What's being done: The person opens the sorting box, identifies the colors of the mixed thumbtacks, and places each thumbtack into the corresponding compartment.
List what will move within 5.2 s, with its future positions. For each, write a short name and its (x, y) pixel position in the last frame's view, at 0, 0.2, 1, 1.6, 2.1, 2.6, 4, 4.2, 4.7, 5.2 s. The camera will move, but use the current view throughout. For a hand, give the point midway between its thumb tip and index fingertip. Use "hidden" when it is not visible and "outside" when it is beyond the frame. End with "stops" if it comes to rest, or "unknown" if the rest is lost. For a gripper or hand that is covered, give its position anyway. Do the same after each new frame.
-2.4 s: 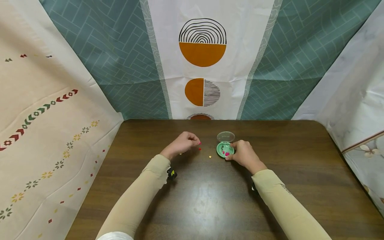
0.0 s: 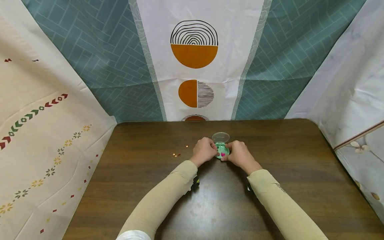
left hand: (216, 153) (216, 153) (200, 136) (174, 138) (170, 150) (172, 154) (171, 155) (170, 155) (167, 153) (165, 158)

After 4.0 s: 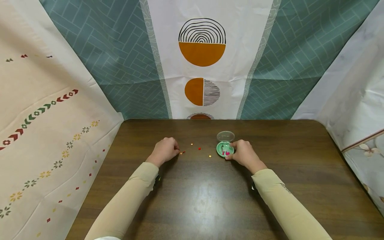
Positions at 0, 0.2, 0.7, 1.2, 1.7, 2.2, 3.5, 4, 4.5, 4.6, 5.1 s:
shiny gold thumbtack: (179, 151) hidden hidden hidden (202, 142) (222, 139) hidden hidden hidden hidden hidden
left hand: (176, 152) (175, 152) (172, 150) (170, 155) (200, 143) (220, 140) (228, 148) (223, 142) (191, 133) (186, 135) (179, 152)

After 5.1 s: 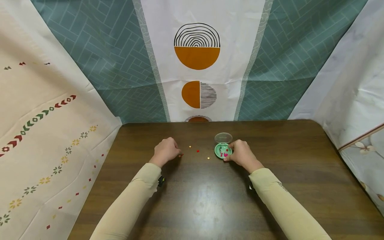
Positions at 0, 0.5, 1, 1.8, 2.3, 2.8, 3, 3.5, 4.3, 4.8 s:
dark red thumbtack: (182, 154) hidden hidden hidden (186, 143) (193, 141) (195, 141) (205, 140) hidden hidden
left hand: (177, 154) (179, 154) (178, 155) (179, 152) (184, 144) (190, 141) (193, 141) (203, 141) (224, 145) (225, 145)

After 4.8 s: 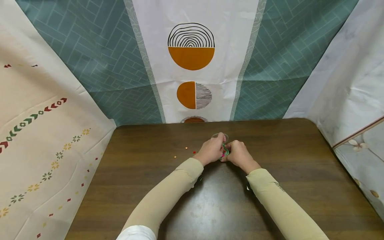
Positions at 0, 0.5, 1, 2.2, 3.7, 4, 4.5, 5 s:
copper-colored thumbtack: (175, 157) (175, 157) (175, 157) hidden (186, 152) (190, 150) (200, 146) (210, 143)
left hand: (222, 145) (222, 147) (212, 141) (175, 157) (184, 152) (188, 150) (199, 146) (207, 144)

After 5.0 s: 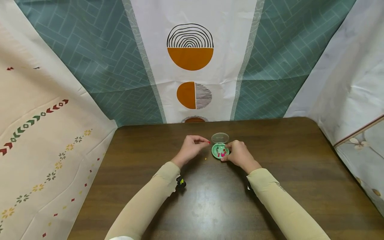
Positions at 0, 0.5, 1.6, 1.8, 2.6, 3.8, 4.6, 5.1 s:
left hand: (207, 144) (215, 144) (221, 150) (221, 150) (208, 137) (186, 148) (185, 149) (187, 145)

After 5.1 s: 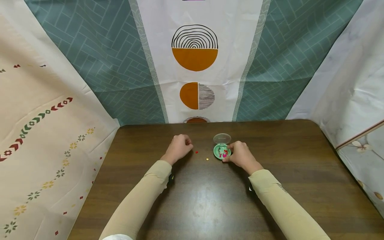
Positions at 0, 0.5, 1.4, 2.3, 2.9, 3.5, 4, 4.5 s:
pale gold thumbtack: (193, 146) (195, 141) (204, 139) (222, 143) hidden hidden hidden hidden
left hand: (190, 145) (194, 142) (202, 139) (221, 145) (224, 147) (224, 148) (224, 149) (217, 140)

